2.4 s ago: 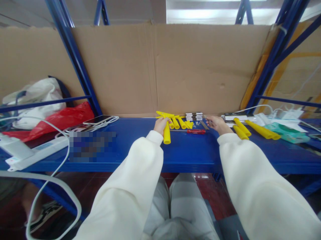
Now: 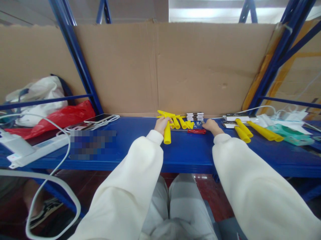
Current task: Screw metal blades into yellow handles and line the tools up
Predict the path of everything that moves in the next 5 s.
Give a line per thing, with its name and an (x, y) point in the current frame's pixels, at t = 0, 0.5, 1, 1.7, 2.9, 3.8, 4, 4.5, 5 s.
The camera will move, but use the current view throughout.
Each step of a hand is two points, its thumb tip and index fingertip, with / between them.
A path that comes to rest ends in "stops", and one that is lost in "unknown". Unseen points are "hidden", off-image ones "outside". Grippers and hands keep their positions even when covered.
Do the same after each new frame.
yellow scraper handle: (167, 130) (168, 131) (170, 137) (172, 138) (174, 126) (176, 129) stops
left hand: (171, 120)/(171, 117) (172, 121)/(172, 118) (182, 130)/(179, 128) (183, 135)/(183, 131) (175, 129)/(179, 119) (176, 134)/(181, 124) (176, 133)/(180, 123) (177, 132)/(183, 120) (177, 133)/(179, 120)
right hand: (202, 124)/(204, 124) (203, 124)/(206, 124) (200, 119)/(199, 119) (179, 115)/(187, 125) (182, 124)/(181, 120) (185, 123)/(181, 122) stops

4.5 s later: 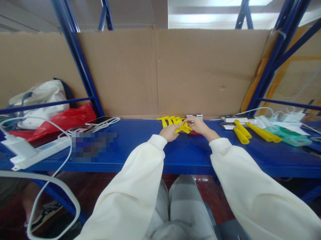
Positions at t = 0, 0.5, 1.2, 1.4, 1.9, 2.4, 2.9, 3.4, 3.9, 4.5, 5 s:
yellow scraper handle: (177, 131) (177, 130) (175, 127) (176, 125) (182, 120) (174, 114) (157, 120) (160, 121) (161, 122) stops
left hand: (177, 134)/(183, 122) (177, 134)/(179, 122) (176, 131)/(177, 122) (175, 130)/(176, 120) (178, 133)/(180, 126) (173, 124)/(171, 115) (161, 123)/(157, 120) (164, 126)/(162, 123) (158, 122)/(157, 117) (159, 124)/(162, 121) (159, 124)/(163, 122)

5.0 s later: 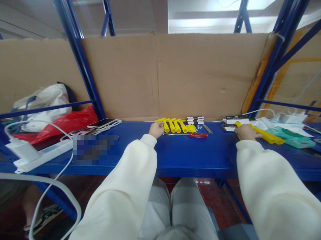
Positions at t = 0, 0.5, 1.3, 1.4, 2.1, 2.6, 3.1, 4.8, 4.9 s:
yellow scraper handle: (242, 129) (238, 114) (175, 122) (175, 122) (175, 123) (177, 123) (177, 125) (170, 124) (171, 124)
black and white card sleeve: (236, 121) (235, 106) (169, 116) (169, 116) (170, 117) (170, 118) (171, 122) stops
left hand: (161, 127)/(164, 124) (162, 125)/(165, 122) (163, 119)/(160, 119) (163, 119)/(160, 120) (161, 122)/(159, 121) (169, 121)/(167, 118) (169, 118)/(170, 121) (158, 111)/(163, 114) (158, 111)/(163, 114)
right hand: (236, 131)/(238, 127) (236, 120)/(235, 117) (178, 126)/(174, 121) (178, 126)/(174, 121) (178, 127)/(174, 121) (177, 127)/(173, 122) (175, 126)/(173, 121) (177, 120)/(179, 123) (177, 120)/(178, 123)

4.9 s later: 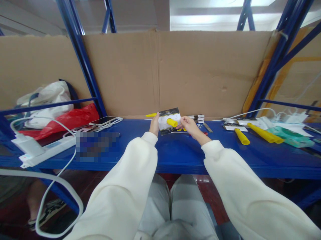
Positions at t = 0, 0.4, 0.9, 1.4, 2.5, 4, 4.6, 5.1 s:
yellow scraper handle: (171, 122) (171, 122) (172, 121) (158, 121) (159, 126) (164, 129) (158, 132) (154, 134)
black and white card sleeve: (169, 120) (169, 120) (170, 121) (176, 127) (179, 124) (195, 116) stops
left hand: (159, 109)/(164, 113) (159, 110)/(164, 113) (155, 109)/(162, 111) (159, 116)/(155, 113) (159, 117)/(158, 114) (169, 120)/(166, 118) (162, 125)/(162, 122) (160, 127)/(159, 124)
right hand: (177, 118)/(179, 121) (175, 117)/(178, 121) (177, 116)/(180, 122) (181, 114)/(185, 118) (184, 117)/(186, 116) (200, 116)/(200, 112) (191, 126)/(191, 128) (191, 135)/(191, 136)

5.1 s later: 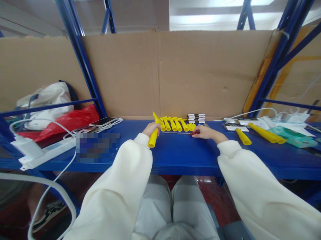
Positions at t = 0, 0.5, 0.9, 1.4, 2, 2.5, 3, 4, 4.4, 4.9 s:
left hand: (160, 128)/(160, 124) (161, 130)/(161, 127) (163, 130)/(164, 127) (163, 130)/(163, 127) (164, 130)/(163, 126) (164, 130)/(165, 127) (164, 131)/(166, 127) (164, 133)/(166, 130) stops
right hand: (192, 136)/(192, 136) (193, 131)/(194, 130) (195, 130)/(195, 128) stops

